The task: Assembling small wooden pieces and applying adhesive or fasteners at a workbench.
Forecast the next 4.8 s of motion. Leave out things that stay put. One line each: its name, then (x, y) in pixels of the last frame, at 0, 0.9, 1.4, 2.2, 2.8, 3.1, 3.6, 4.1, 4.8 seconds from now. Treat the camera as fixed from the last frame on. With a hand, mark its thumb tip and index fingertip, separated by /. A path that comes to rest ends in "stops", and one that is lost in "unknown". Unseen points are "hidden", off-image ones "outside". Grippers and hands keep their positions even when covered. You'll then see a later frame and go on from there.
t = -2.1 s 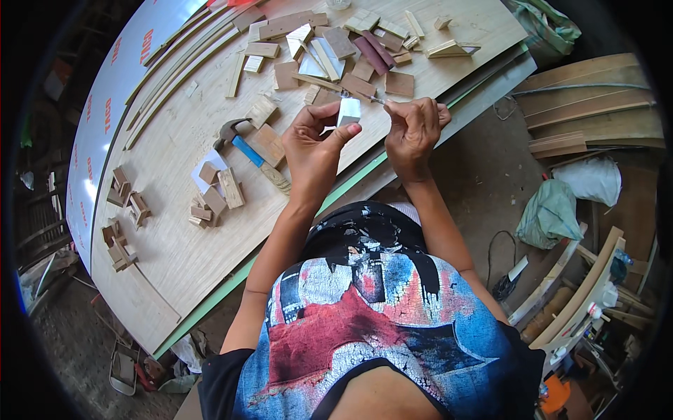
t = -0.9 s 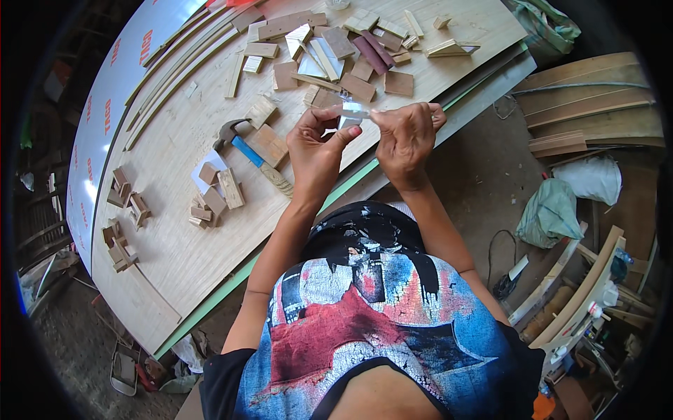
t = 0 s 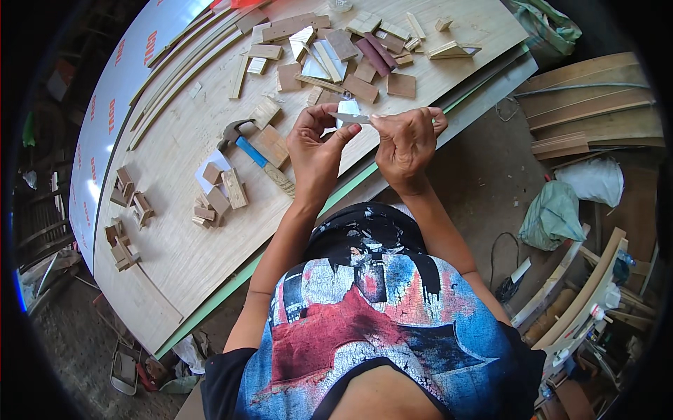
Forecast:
small white-faced wooden block: (348, 113) (343, 120) (343, 116) (347, 116) (334, 116) (322, 116) (326, 111) (331, 107) (331, 106)
small metal-bladed knife: (355, 119) (340, 118) (359, 104) (344, 119) (363, 104) (346, 116) (355, 105) (342, 105) (341, 105)
left hand: (360, 128)/(340, 108) (349, 132)/(337, 119) (350, 129)/(336, 111) (353, 130)/(342, 112) (340, 124)/(330, 113) (328, 123)/(316, 114) (332, 120)/(319, 112) (333, 114)/(326, 101) (326, 120)/(333, 105)
right hand: (382, 121)/(376, 120) (363, 118)/(358, 118) (379, 112)/(376, 110) (368, 119)/(364, 119) (375, 109)/(377, 107) (350, 116)/(351, 113) (357, 113)/(358, 108) (349, 116)/(349, 110) (349, 116)/(346, 106)

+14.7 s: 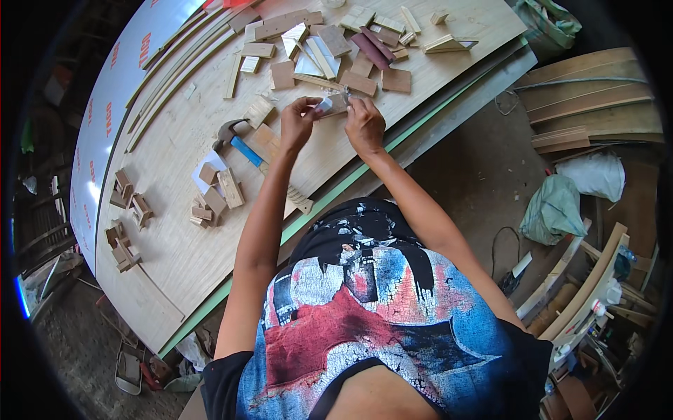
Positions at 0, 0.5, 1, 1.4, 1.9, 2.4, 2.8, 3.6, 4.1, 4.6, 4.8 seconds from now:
right hand: (351, 108)/(350, 103) (340, 114)/(341, 109) (340, 114)/(341, 108) (340, 114)/(341, 108) (342, 112)/(342, 108) (341, 114)/(341, 109) (341, 116)/(341, 111) (341, 115)/(342, 109) (340, 114)/(339, 107) (341, 115)/(340, 110) (340, 119)/(339, 113)

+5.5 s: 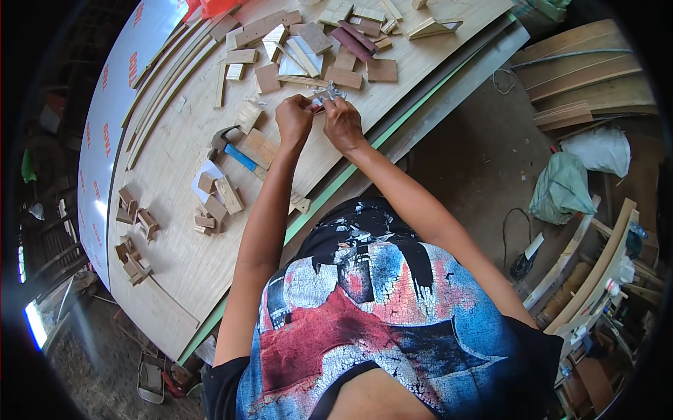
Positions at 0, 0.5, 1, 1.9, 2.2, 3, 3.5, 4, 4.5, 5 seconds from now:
small metal-bladed knife: (323, 99) (323, 100) (329, 97) (330, 110) (335, 103) (327, 97) (325, 98) (326, 100) (330, 97) (324, 100)

